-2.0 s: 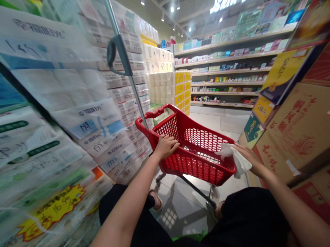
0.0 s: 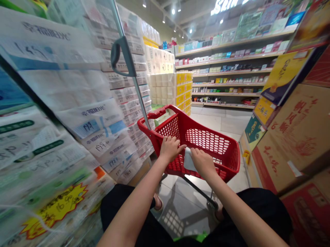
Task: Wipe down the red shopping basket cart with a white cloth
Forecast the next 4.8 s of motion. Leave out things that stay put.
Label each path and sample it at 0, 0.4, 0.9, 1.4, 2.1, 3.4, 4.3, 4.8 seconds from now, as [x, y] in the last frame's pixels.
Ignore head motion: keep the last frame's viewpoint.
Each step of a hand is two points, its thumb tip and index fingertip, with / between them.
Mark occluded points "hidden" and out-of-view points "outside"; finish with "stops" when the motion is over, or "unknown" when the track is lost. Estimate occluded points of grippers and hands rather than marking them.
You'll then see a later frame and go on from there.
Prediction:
red shopping basket cart: [192, 146] [192, 145] [191, 143] [190, 141] [192, 140] [193, 142] [196, 143] [197, 142]
white cloth: [190, 160] [187, 159] [175, 148] [160, 140] [182, 151] [169, 139] [182, 151] [175, 142]
left hand: [186, 146]/[179, 145] [184, 145]/[186, 140] [193, 153]/[192, 149] [165, 138]/[168, 134] [201, 154]/[204, 148] [187, 147]/[183, 145] [196, 151]/[193, 151] [191, 144]/[190, 144]
right hand: [192, 154]/[192, 153] [198, 149]/[192, 141] [199, 149]/[202, 152] [197, 149]/[203, 152] [202, 152]/[206, 153] [202, 152]/[208, 155] [204, 158]/[205, 155] [227, 161]/[223, 164]

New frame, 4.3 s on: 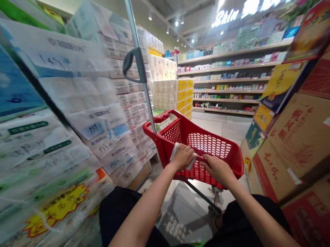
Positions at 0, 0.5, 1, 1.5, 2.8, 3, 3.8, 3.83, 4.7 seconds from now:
red shopping basket cart: [195, 148] [197, 146] [192, 146] [190, 146] [188, 146] [188, 147] [182, 152] stops
white cloth: [181, 155] [175, 146] [181, 152] [196, 175] [192, 182] [209, 177] [193, 188] [191, 188] [202, 171]
left hand: [195, 155]/[192, 156] [191, 148]/[189, 149] [194, 162]/[195, 161] [188, 177]/[193, 167] [188, 164]/[187, 161] [187, 165]/[187, 163] [170, 162]/[167, 165] [171, 161]/[168, 165] [196, 187]/[188, 183]
right hand: [203, 163]/[204, 160] [225, 166]/[222, 169] [205, 171]/[207, 157] unknown

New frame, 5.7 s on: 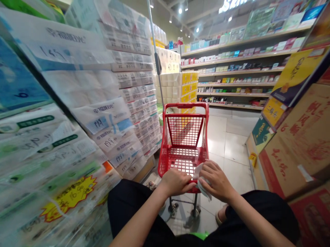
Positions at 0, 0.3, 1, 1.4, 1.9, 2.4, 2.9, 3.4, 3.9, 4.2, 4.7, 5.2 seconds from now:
red shopping basket cart: [184, 150] [185, 150] [184, 150] [186, 151] [192, 147] [197, 142] [199, 143] [200, 143] [200, 142] [200, 144] [196, 142] [195, 143]
white cloth: [202, 180] [206, 183] [204, 151] [202, 179] [191, 184] [184, 177] [218, 141] [198, 159] [190, 157] [199, 156] [202, 157] [199, 155]
left hand: [195, 185]/[187, 181] [195, 187]/[186, 183] [191, 188]/[183, 185] [189, 187]/[182, 183] [179, 165]/[179, 168] [182, 155]/[184, 156] [182, 154]/[179, 160] [181, 155]/[180, 160] [182, 156]/[180, 162] [184, 161]/[179, 167] [187, 164]/[181, 169] [187, 166]/[181, 171]
right hand: [201, 178]/[199, 177] [204, 176]/[200, 175] [203, 148]/[200, 148] [201, 177]/[196, 175] [189, 180]/[186, 174] [185, 172]/[183, 169] [221, 139]/[217, 133] [202, 157]/[198, 148] [195, 171]/[191, 168] [199, 167]/[199, 158] [199, 165]/[201, 161] [202, 155]/[203, 149]

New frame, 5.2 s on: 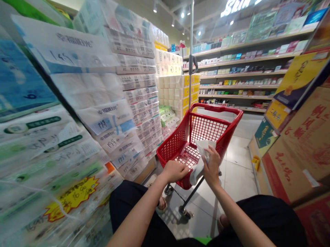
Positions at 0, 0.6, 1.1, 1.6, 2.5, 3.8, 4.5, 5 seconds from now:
white cloth: [202, 158] [187, 177] [221, 146] [213, 156] [195, 175] [199, 186] [175, 178] [202, 184]
left hand: [189, 168]/[183, 173] [186, 169]/[182, 173] [184, 175]/[179, 180] [182, 172]/[179, 178] [186, 167]/[186, 157] [197, 179]/[193, 174] [178, 172]/[175, 168] [204, 180]/[200, 175]
right hand: [204, 157]/[205, 152] [189, 171]/[187, 169] [223, 142]/[220, 137] [214, 147]/[212, 145] [195, 158]/[188, 156] [196, 153]/[198, 162] [199, 154]/[204, 160] [204, 168]/[204, 170]

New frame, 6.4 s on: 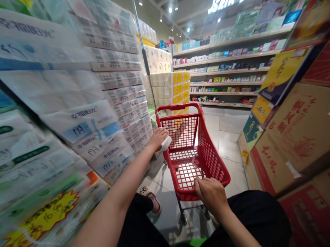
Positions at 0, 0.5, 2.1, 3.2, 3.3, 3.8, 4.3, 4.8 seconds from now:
red shopping basket cart: [191, 152] [189, 151] [189, 151] [190, 144] [190, 144] [193, 146] [191, 147] [188, 150]
white cloth: [164, 144] [172, 170] [168, 157] [182, 153] [178, 147] [182, 153] [177, 158] [162, 148]
left hand: [167, 138]/[170, 136] [175, 176]/[173, 165] [173, 168]/[169, 156] [180, 156]/[185, 153] [179, 149]/[183, 146] [181, 157]/[185, 152] [176, 156]/[179, 156] [171, 159]/[167, 149]
right hand: [197, 182]/[197, 187] [194, 181]/[195, 188] [190, 185]/[190, 189] [194, 169]/[192, 155] [195, 166]/[195, 152] [188, 164]/[187, 153] [179, 176]/[175, 179] [182, 160]/[177, 152]

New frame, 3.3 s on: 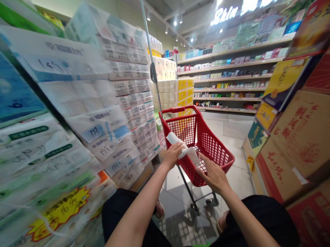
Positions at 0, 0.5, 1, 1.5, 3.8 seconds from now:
white cloth: [184, 149] [187, 155] [183, 159] [168, 150] hidden
left hand: [184, 151]/[188, 149] [186, 158]/[190, 154] [181, 158]/[184, 158] [176, 161]/[172, 151] unknown
right hand: [199, 168]/[200, 154] [192, 165]/[191, 155] [185, 176]/[181, 179] [187, 161]/[182, 154] [188, 163]/[184, 154]

